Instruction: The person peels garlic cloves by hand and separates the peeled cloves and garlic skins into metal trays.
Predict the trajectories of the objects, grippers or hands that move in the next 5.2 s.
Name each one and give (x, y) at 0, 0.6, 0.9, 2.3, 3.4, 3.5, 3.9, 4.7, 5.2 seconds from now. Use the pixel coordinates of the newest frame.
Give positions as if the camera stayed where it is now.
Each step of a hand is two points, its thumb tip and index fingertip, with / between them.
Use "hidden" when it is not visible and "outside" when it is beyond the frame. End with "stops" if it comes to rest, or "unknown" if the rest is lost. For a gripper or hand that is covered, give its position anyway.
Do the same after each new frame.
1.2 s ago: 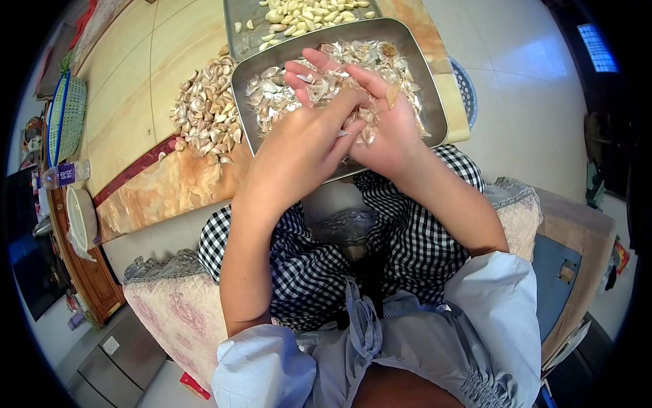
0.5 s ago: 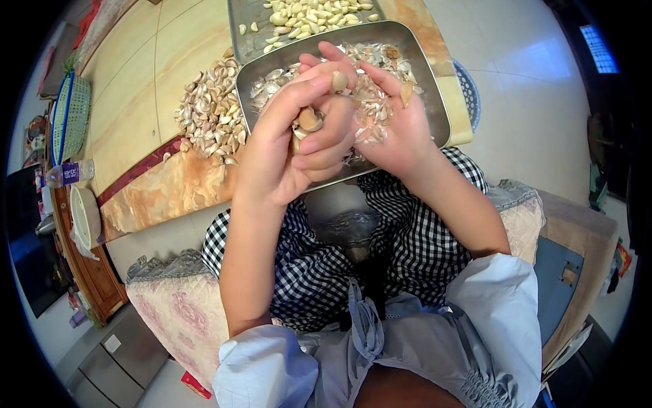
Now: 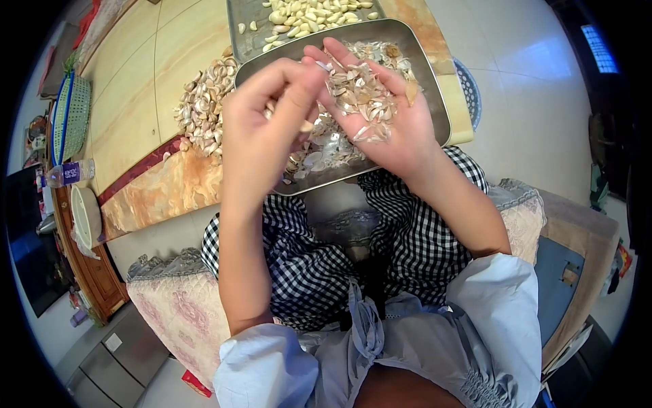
handful of papery garlic skins: (362, 99) (372, 102) (372, 103) (367, 101) (381, 100) (388, 97) (507, 84) hidden hidden
handful of unpeeled garlic cloves: (277, 112) hidden hidden (289, 96) (290, 116) (283, 110) hidden hidden (223, 104)
left hand: (315, 68)/(318, 101) (346, 110)/(345, 69) (343, 103)/(347, 85) (287, 49)/(307, 74) (325, 77)/(350, 66) (316, 70)/(342, 60) (289, 61)/(306, 49) (236, 45)/(253, 65) (203, 51)/(208, 93)
right hand: (373, 62)/(325, 42) (370, 65)/(320, 47) (374, 66)/(324, 47) (357, 85)/(331, 52) (391, 70)/(355, 50) (399, 65)/(366, 44) (514, 69)/(508, 44) (453, 97)/(446, 83) (401, 82)/(402, 72)

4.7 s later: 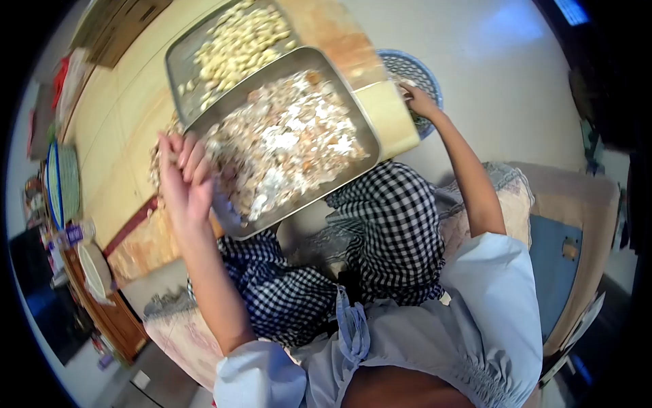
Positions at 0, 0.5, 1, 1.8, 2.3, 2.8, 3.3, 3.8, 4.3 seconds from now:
handful of unpeeled garlic cloves: hidden (167, 180) (164, 186) (165, 196) (164, 196) (174, 192) hidden hidden hidden
small clump of garlic skins: hidden hidden hidden hidden (262, 106) (268, 116) (260, 131) (267, 136) hidden
left hand: (161, 131)/(176, 147) (141, 142)/(153, 175) (141, 148)/(148, 181) (140, 156)/(148, 188) (143, 154)/(149, 189) (150, 148)/(158, 178) (234, 150)/(238, 152) (262, 153)/(256, 143) (249, 152)/(249, 147)
right hand: (406, 94)/(397, 82) (307, 117)/(307, 106) (297, 139)/(299, 130) (270, 123)/(269, 107) (256, 118)/(266, 103) (265, 92)/(251, 108) (267, 100)/(227, 104) (263, 106)/(227, 107) (254, 123)/(252, 113)

